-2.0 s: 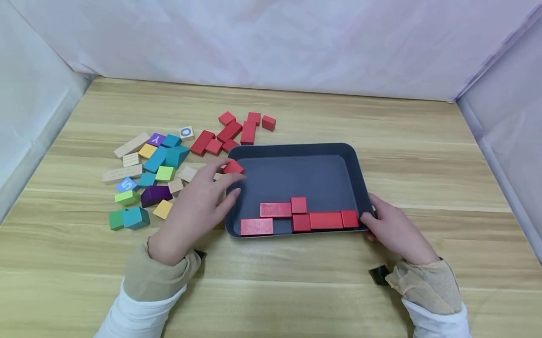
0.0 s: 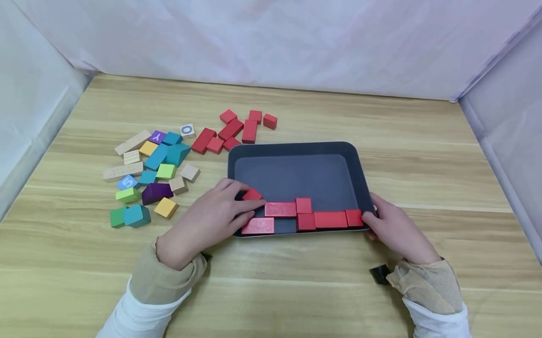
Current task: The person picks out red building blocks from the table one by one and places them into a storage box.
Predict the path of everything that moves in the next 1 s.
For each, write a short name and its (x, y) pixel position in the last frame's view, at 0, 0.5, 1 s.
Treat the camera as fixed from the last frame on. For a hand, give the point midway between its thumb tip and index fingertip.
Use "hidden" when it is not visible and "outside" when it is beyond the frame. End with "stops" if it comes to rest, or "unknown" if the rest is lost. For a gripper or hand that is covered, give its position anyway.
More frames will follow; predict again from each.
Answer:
left hand: (258, 212) (263, 207) (241, 166)

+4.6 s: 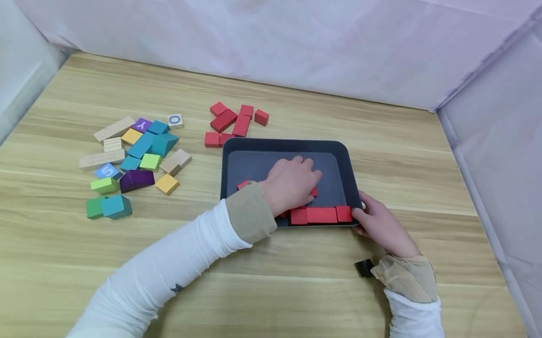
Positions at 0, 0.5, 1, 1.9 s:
left hand: (313, 190) (312, 186) (306, 167) (229, 135)

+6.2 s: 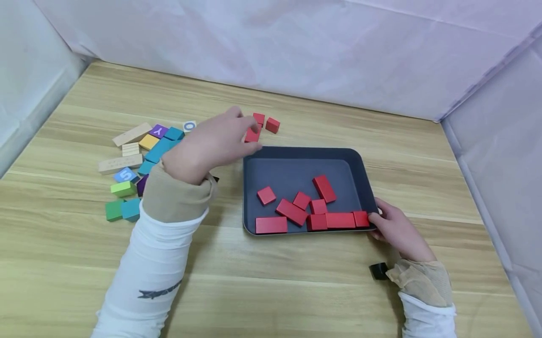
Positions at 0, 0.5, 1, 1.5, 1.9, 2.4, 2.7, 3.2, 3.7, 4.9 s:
small red square block: (225, 154) (225, 154) (234, 153) (240, 150) (237, 140) (263, 146) (288, 160) hidden hidden (292, 185)
left hand: (258, 143) (229, 146) (235, 159) (240, 159) (240, 149) (265, 153) (289, 167) (310, 185) (302, 188) (277, 155)

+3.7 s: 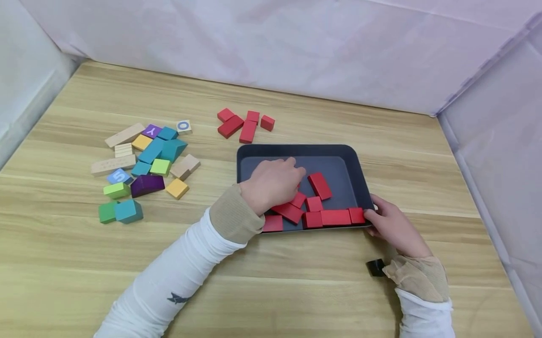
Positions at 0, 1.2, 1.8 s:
left hand: (297, 186) (271, 153) (238, 131)

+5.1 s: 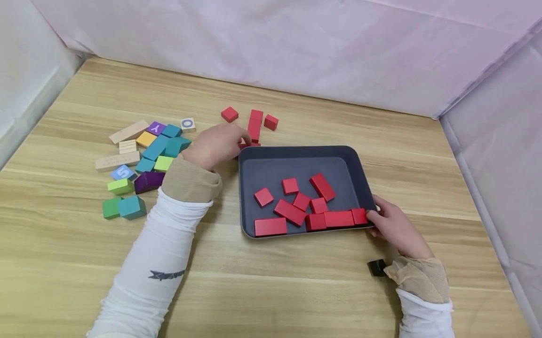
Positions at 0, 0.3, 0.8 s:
left hand: (245, 148) (242, 153) (233, 143)

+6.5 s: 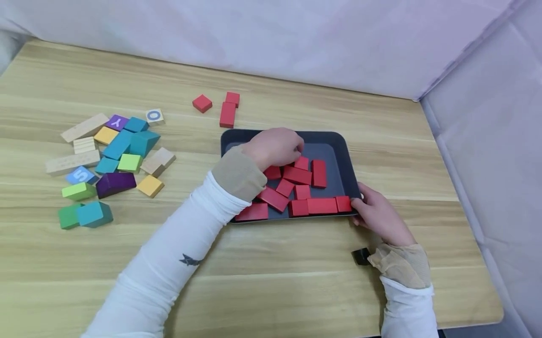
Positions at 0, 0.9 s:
left hand: (299, 155) (261, 91)

